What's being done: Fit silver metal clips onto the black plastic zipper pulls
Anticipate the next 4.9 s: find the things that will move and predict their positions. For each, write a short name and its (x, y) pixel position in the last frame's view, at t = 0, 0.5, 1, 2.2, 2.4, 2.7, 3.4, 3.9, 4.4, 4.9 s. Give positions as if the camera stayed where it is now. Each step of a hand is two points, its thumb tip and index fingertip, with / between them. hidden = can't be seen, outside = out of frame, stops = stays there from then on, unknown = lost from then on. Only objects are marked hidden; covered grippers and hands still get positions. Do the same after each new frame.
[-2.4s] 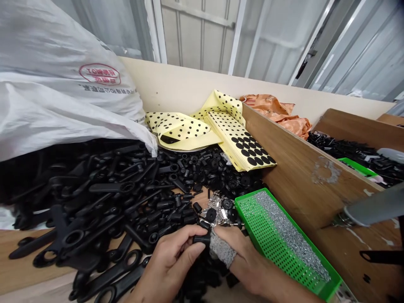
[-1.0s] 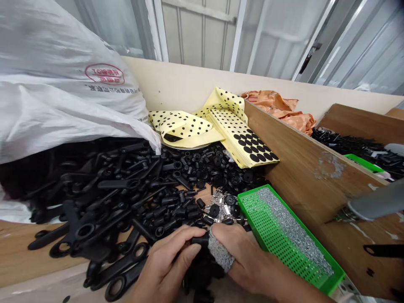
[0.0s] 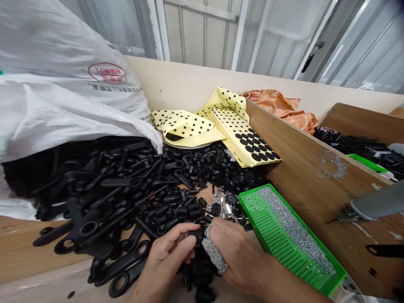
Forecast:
black plastic cylindrical part: (196, 237) (196, 239) (200, 239) (173, 193) hidden hidden hidden hidden hidden hidden
left hand: (196, 235)/(200, 229) (196, 241)/(198, 233) (199, 242)/(202, 235) (173, 193)/(178, 193) (183, 183)/(188, 183) (202, 179)/(203, 174) (188, 163)/(189, 162) (198, 177)/(199, 172) unknown
right hand: (215, 253)/(214, 255) (215, 255)/(214, 257) (220, 251)/(216, 253) (208, 192)/(207, 190) (215, 193)/(209, 188) (221, 194)/(215, 191) (231, 197)/(222, 192) (229, 195)/(220, 192) (233, 187)/(223, 184) (235, 181)/(229, 178)

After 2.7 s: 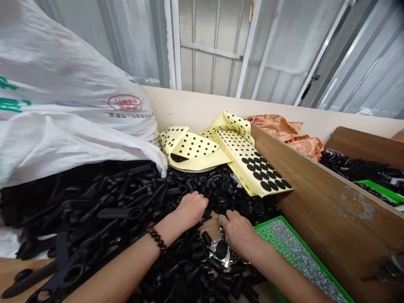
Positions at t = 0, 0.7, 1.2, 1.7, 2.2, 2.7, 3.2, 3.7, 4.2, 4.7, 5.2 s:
black plastic cylindrical part: hidden hidden hidden hidden (223, 206) (240, 254) (236, 271) (235, 280) (232, 288) (225, 294) (219, 295)
left hand: (208, 209)/(209, 202) (194, 189)/(195, 187) (203, 206)/(204, 199) unknown
right hand: (229, 228)/(222, 223) (241, 233)/(230, 227) (239, 232)/(228, 228) (243, 223)/(233, 218) (248, 219)/(242, 216) (256, 251)/(246, 253) (256, 283)/(250, 282) outside/(246, 298) outside outside outside

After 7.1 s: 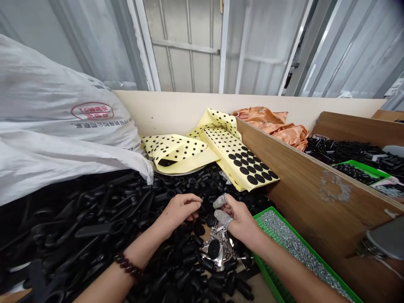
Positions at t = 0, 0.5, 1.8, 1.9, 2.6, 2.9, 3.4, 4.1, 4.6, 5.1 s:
black plastic cylindrical part: (200, 210) (205, 229) (200, 290) (201, 292) (200, 302) outside outside outside outside outside
left hand: (200, 204)/(204, 204) (206, 226)/(205, 226) (201, 296)/(209, 288) (200, 299)/(210, 291) outside/(211, 299) outside outside outside outside outside
right hand: (220, 216)/(216, 213) (219, 231)/(216, 236) (218, 302)/outside outside outside outside outside outside outside outside

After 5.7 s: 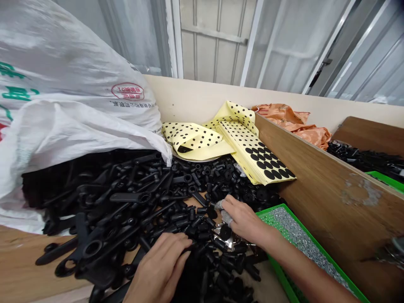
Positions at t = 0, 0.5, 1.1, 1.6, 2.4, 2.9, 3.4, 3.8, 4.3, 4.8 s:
black plastic cylindrical part: (191, 245) (191, 212) hidden hidden hidden hidden hidden hidden hidden hidden
left hand: (187, 254)/(194, 247) (188, 212)/(194, 213) (189, 191)/(193, 194) (192, 182)/(192, 184) (169, 185)/(171, 182) (180, 179)/(184, 175) unknown
right hand: (232, 215)/(220, 212) (234, 210)/(225, 210) (240, 212)/(228, 209) (244, 206)/(230, 202) (200, 176)/(195, 172) (196, 187)/(196, 182) (204, 176)/(199, 173) (205, 180)/(200, 177) (216, 184)/(211, 184) (226, 188)/(218, 180)

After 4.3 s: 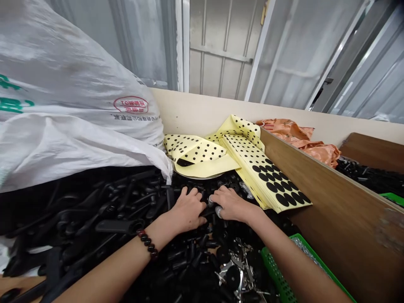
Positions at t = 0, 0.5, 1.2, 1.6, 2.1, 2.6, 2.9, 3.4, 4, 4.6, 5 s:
flat black plastic arm with round end: hidden (187, 205) (157, 215) (154, 217) (156, 216) (162, 217) (159, 218) (155, 220) stops
left hand: (204, 218)/(202, 212) (186, 213)/(182, 213) (150, 218)/(161, 203) (149, 220)/(161, 205) (156, 223)/(163, 206) (161, 227)/(168, 207) (160, 230)/(168, 209) (248, 276)/(252, 280) (259, 273)/(267, 273) (223, 231)/(233, 231) (239, 285)/(241, 273)
right hand: (222, 209)/(216, 207) (233, 213)/(224, 203) (200, 203)/(193, 200) (168, 185)/(169, 182) (184, 200)/(185, 198) (240, 239)/(237, 238) (243, 251)/(240, 245) (272, 248)/(268, 247) outside (299, 263)/(284, 243) (284, 250)/(270, 232)

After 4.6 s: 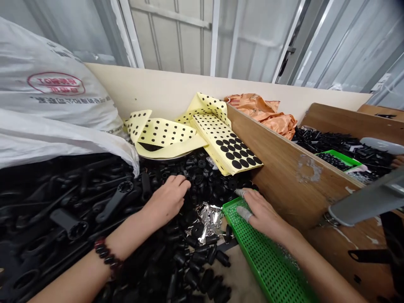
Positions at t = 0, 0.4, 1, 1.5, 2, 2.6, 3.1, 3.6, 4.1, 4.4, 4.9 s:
round black cap with silver metal clip: hidden hidden hidden hidden hidden (215, 232) (217, 264) outside outside outside outside
left hand: (182, 198)/(192, 196) (197, 234)/(200, 226) (190, 228)/(195, 227) (189, 235)/(194, 235) (193, 242)/(200, 240) (210, 237)/(216, 244) (209, 269)/(212, 279) outside outside outside outside
right hand: (245, 209)/(236, 198) (237, 203)/(229, 193) (217, 205)/(207, 198) (249, 239)/(233, 233) (244, 249)/(229, 234) (254, 253)/(231, 245) (233, 281)/(220, 271) outside/(212, 302) outside outside outside

